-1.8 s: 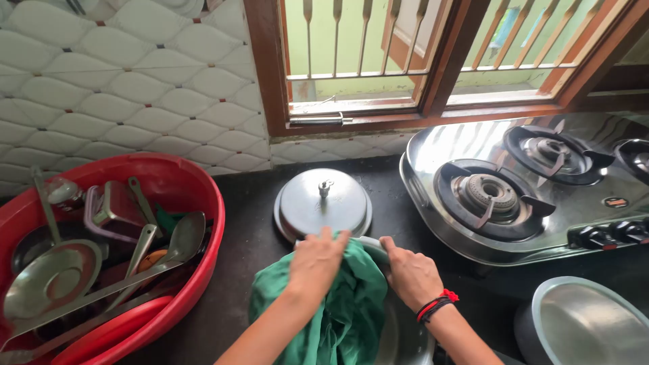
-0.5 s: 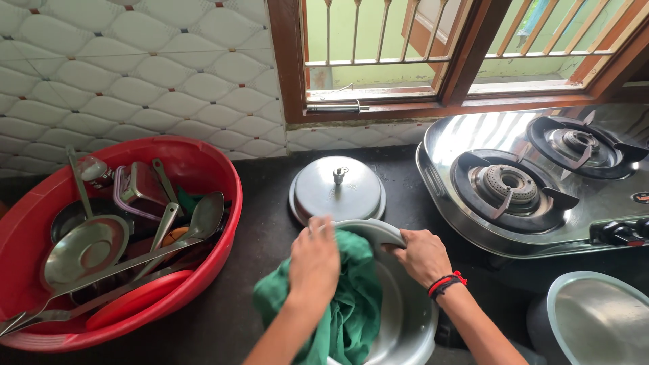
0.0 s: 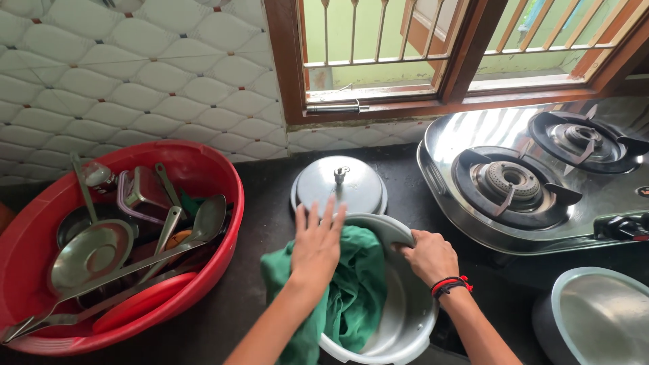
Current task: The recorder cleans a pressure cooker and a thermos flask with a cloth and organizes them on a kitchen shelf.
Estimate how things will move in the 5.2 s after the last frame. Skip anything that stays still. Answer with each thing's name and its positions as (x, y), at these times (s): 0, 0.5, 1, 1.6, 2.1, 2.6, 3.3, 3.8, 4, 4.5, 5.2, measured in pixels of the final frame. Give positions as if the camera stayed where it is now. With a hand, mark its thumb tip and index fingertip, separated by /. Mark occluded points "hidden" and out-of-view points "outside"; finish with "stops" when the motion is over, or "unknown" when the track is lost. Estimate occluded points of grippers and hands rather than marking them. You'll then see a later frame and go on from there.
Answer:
green cloth: (340, 289) (340, 299) (340, 280) (330, 279) (344, 321) (340, 336) (358, 344) (356, 351) (363, 331) (363, 349) (337, 318)
left hand: (327, 239)/(340, 202) (322, 265)/(318, 216) (369, 232)/(368, 217) (352, 312)/(354, 275) (379, 294)/(386, 284) (372, 325)/(372, 322) (382, 313)/(380, 297) (371, 333)/(370, 323) (378, 286)/(375, 274) (369, 335)/(377, 334) (336, 316)/(340, 296)
right hand: (394, 245)/(401, 238) (393, 245)/(397, 238) (400, 248)/(405, 242) (390, 244)/(396, 237) (375, 241)/(384, 240) (376, 239)/(381, 237) (379, 241)/(385, 238) (379, 243)/(382, 238) (374, 240)/(386, 241) (384, 233)/(387, 243) (410, 258)/(418, 269)

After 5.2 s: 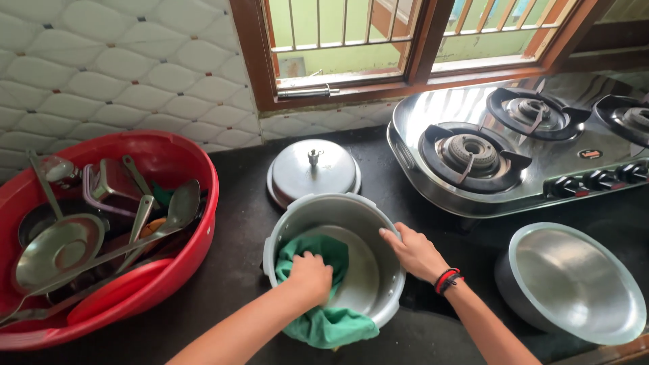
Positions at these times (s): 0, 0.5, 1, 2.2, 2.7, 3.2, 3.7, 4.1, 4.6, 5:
green cloth: (319, 294) (381, 288) (294, 293) (344, 280) (370, 301) (343, 297) (376, 286) (360, 262) (337, 265) (315, 290)
aluminium pressure cooker pot: (335, 264) (332, 260) (334, 259) (336, 256) (325, 273) (327, 271) (326, 274) stops
left hand: (318, 292)/(321, 274) (385, 239)/(362, 230) (298, 301)/(304, 287) (322, 261)/(333, 241) (354, 294)/(361, 288) (295, 293)/(302, 265) (353, 264)/(359, 222) (359, 235)/(372, 200) (296, 210)/(309, 181) (272, 281)/(249, 236)
right hand: (383, 230)/(391, 240) (385, 218)/(387, 235) (381, 217)/(386, 233) (401, 208)/(395, 232) (369, 207)/(380, 235) (372, 207)/(382, 230) (369, 208)/(378, 234) (380, 220)/(381, 217) (373, 209)/(383, 234) (370, 209)/(381, 234)

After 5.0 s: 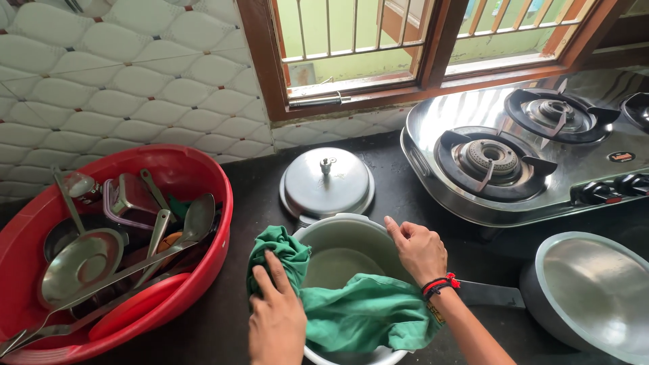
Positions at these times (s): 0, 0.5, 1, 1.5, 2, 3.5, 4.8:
green cloth: (335, 304) (349, 277) (360, 276) (333, 297) (358, 311) (360, 304) (333, 304)
aluminium pressure cooker pot: (347, 289) (342, 282) (350, 290) (351, 289) (341, 288) (354, 267) (356, 269)
left hand: (290, 295)/(266, 249) (339, 239)/(336, 194) (332, 234)/(358, 208) (322, 324)/(338, 304) (313, 330)/(305, 329) (301, 246)/(313, 214) (297, 252)/(293, 230)
right hand: (389, 219)/(400, 244) (393, 216)/(400, 238) (389, 220)/(398, 240) (380, 219)/(389, 241) (381, 217)/(387, 239) (354, 312)/(348, 279) (339, 331)/(315, 289)

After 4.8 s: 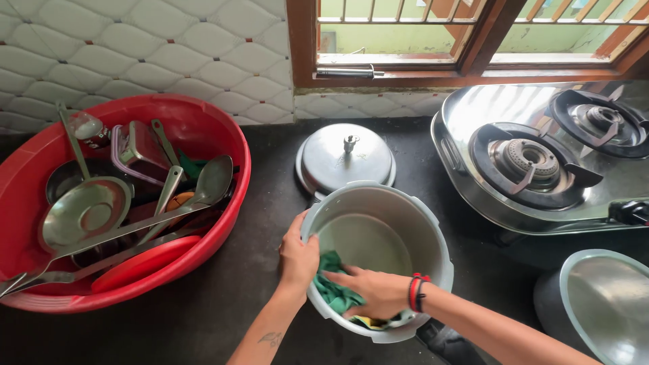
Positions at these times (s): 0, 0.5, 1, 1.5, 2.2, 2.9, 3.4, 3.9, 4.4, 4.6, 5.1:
green cloth: (343, 292) (373, 252) (351, 241) (334, 264) (345, 293) (365, 291) (382, 298) (395, 293) (498, 266) (534, 270) (515, 266)
aluminium pressure cooker pot: (373, 261) (376, 262) (374, 261) (379, 261) (384, 261) (384, 264) (391, 252) (389, 255) (369, 247) (377, 252) (360, 251)
left hand: (313, 234)/(311, 210) (313, 235)/(325, 202) (311, 236)/(322, 203) (315, 230)/(326, 200) (325, 222)/(335, 194) (323, 263)/(316, 231) (328, 220)/(341, 191) (327, 222)/(341, 193) (314, 255)/(303, 224) (338, 267)/(333, 223) (423, 250)/(431, 220)
right hand: (347, 320)/(326, 274) (385, 256)/(375, 232) (365, 239)/(347, 226) (349, 269)/(330, 250) (326, 269)/(330, 274) (360, 319)/(362, 286) (365, 296)/(357, 287) (384, 296)/(391, 273) (499, 265)/(477, 243) (532, 262)/(511, 243) (524, 257)/(515, 229)

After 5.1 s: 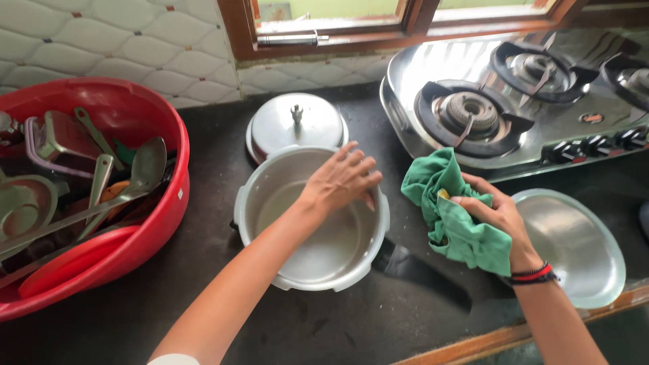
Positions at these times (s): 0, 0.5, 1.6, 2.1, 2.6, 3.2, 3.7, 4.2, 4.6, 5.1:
green cloth: (451, 211) (410, 236) (401, 227) (395, 221) (398, 214) (403, 213) (441, 206) (437, 206) (398, 221) (433, 219)
aluminium pressure cooker pot: (312, 218) (303, 223) (305, 227) (304, 227) (304, 225) (303, 226) (305, 228) (306, 233) (307, 234) (303, 228)
left hand: (372, 209)/(377, 180) (351, 186)/(344, 160) (347, 181)/(337, 160) (346, 182)/(334, 162) (346, 183)/(332, 163) (345, 179)/(333, 160) (344, 179)/(332, 160) (344, 180)/(330, 162) (343, 181)/(329, 161) (347, 183)/(337, 161)
right hand: (457, 201)/(451, 177) (394, 236)/(393, 201) (406, 215)/(403, 196) (399, 216)/(398, 196) (391, 212)/(390, 188) (409, 215)/(409, 189) (441, 193)/(451, 178) (439, 189)/(453, 179) (390, 204)/(390, 187) (433, 213)/(448, 204)

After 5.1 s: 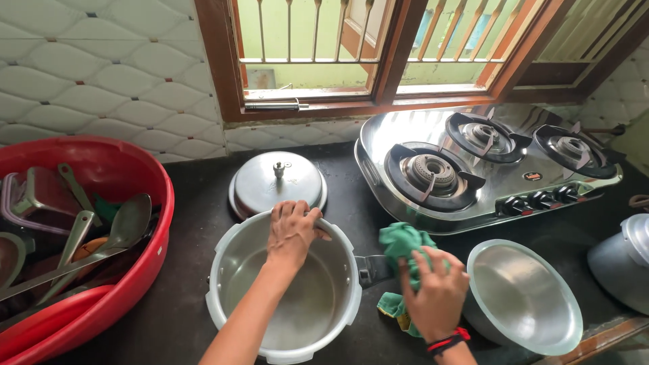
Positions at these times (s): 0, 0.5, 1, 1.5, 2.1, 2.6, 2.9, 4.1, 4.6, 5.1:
green cloth: (408, 269) (396, 271) (448, 310) (325, 185) (312, 251) (312, 315) (297, 297) (343, 276) (330, 294) (289, 254)
aluminium pressure cooker pot: (284, 282) (287, 283) (295, 259) (295, 263) (295, 265) (302, 261) (302, 259) (306, 264) stops
left hand: (327, 235)/(317, 214) (328, 234)/(316, 215) (336, 231)/(342, 202) (235, 237)/(231, 208) (236, 226)/(244, 219) (240, 242)/(237, 214) (239, 247)/(240, 221) (248, 239)/(258, 211) (244, 244)/(253, 211) (253, 220)/(254, 213)
right hand: (407, 262)/(420, 254) (369, 236)/(379, 241) (428, 272)/(442, 285) (349, 181)/(339, 157) (277, 238)/(257, 231) (267, 286)/(258, 298) (269, 282)/(272, 264) (324, 242)/(317, 239) (306, 288)/(315, 258) (295, 250)/(287, 231)

